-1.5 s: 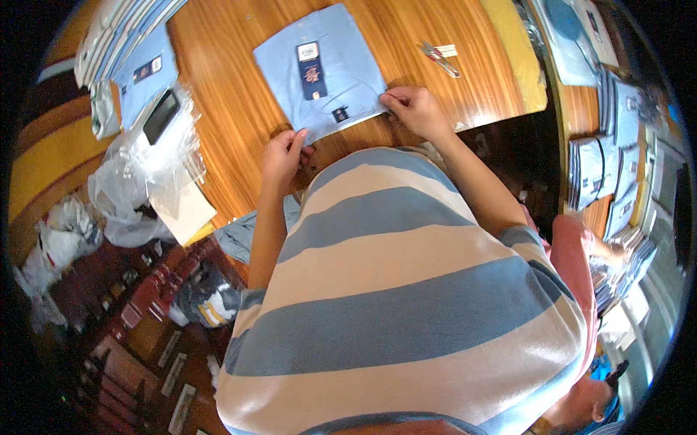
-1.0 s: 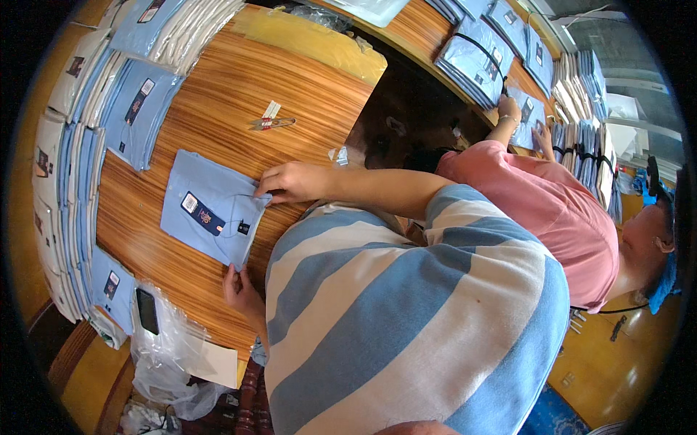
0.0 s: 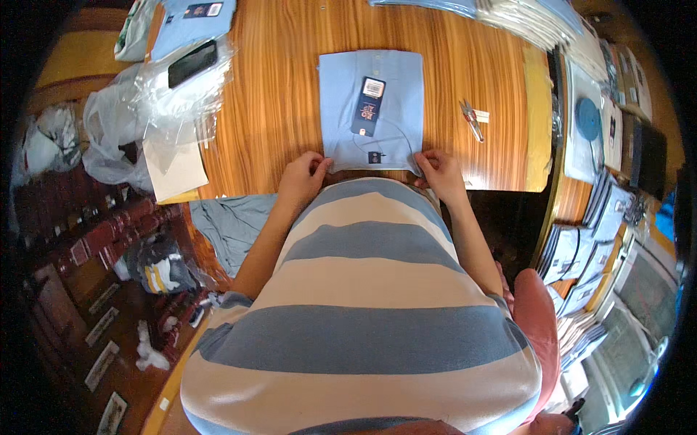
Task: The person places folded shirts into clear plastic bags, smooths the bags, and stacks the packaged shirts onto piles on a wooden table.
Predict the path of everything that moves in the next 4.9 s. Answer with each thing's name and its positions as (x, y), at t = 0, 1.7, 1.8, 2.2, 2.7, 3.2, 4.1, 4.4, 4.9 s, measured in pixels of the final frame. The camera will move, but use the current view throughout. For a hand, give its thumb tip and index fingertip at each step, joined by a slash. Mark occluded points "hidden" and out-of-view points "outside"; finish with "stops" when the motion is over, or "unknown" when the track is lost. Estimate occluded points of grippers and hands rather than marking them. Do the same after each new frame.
clear plastic bag: hidden hidden hidden (193, 99) (161, 65) (358, 67) (372, 41) (366, 32) (362, 43)
left hand: (329, 160)/(323, 162) (201, 93)/(197, 85) (203, 90)/(199, 84) (192, 79)/(190, 79) (130, 44)/(129, 47) (345, 107)/(332, 77) (328, 37)/(327, 34) (333, 31)/(333, 32) (325, 57)/(323, 56)
right hand: (417, 154)/(417, 161) (391, 93)/(397, 89) (393, 95)/(399, 92) (400, 95)/(405, 95) (397, 70)/(389, 80) (387, 55)/(377, 61) (412, 44)/(415, 46) (408, 40)/(417, 41) (414, 57)/(420, 60)

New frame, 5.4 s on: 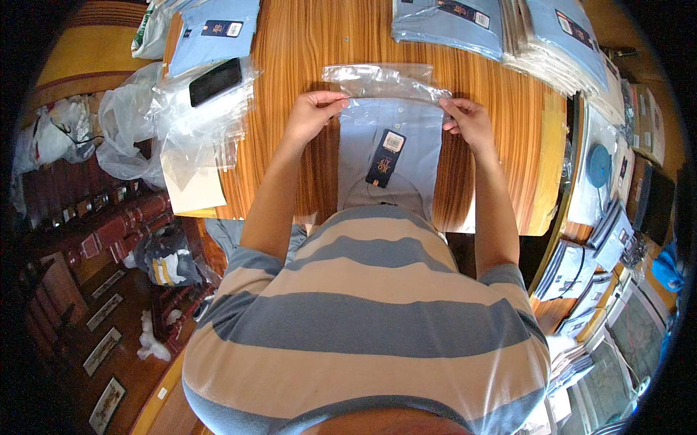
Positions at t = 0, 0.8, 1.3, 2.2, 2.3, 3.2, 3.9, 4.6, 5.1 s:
clear plastic bag: (387, 85) (382, 94) (389, 87) (386, 90) (389, 89) (393, 93) (395, 89) (392, 101) (387, 85)
left hand: (346, 104)/(345, 99) (344, 123)/(342, 118) (352, 119)/(351, 116) (352, 120)/(350, 117) (354, 118)/(351, 115) (354, 120)/(351, 118) (357, 118)/(355, 114) (348, 131)/(350, 123) (351, 120)/(346, 115)
right hand: (441, 101)/(442, 105) (441, 115)/(439, 119) (446, 104)/(443, 115) (449, 101)/(444, 114) (446, 101)/(444, 115) (453, 125)/(447, 125) (449, 107)/(446, 116) (445, 136)/(444, 142) (442, 101)/(445, 99)

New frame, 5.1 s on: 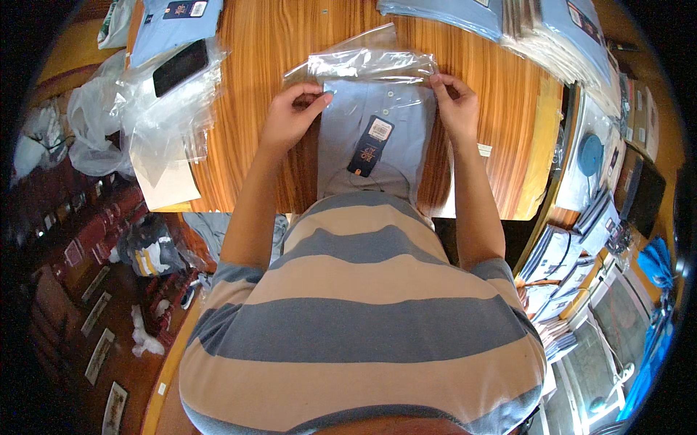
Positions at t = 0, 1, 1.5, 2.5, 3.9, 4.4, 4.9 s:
clear plastic bag: (370, 61) (385, 56) (386, 57) (377, 81) (385, 77) (457, 22) (427, 58)
left hand: (330, 100)/(324, 94) (342, 87)/(336, 74) (338, 78)/(335, 73) (330, 103)/(330, 93) (291, 59)/(294, 49) outside outside
right hand: (431, 79)/(434, 77) (433, 78)/(439, 75) (435, 75)/(438, 75) (435, 109)/(429, 117) (492, 60)/(465, 72) (545, 36)/(547, 35) (487, 64)/(483, 54)

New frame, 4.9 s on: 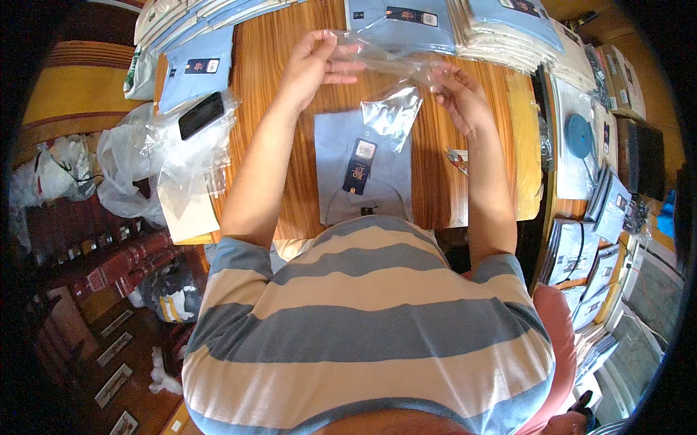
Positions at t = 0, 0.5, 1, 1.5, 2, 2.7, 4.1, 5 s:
clear plastic bag: (390, 82) (391, 108) (399, 165) (389, 178) (369, 189) (391, 98) (365, 77) (361, 84)
left hand: (335, 37)/(340, 38) (392, 101)/(380, 43) (394, 133)/(405, 121) (375, 181)/(389, 171) (389, 234)/(405, 222) (356, 118)/(357, 109) (340, 84)/(338, 88) (322, 113)/(324, 117)
right hand: (441, 73)/(439, 67) (453, 59)/(441, 61) (465, 99)/(422, 101) (428, 130)/(386, 180) (395, 144)/(361, 169) (436, 71)/(438, 38) (403, 98)/(406, 94) (407, 114)/(407, 116)

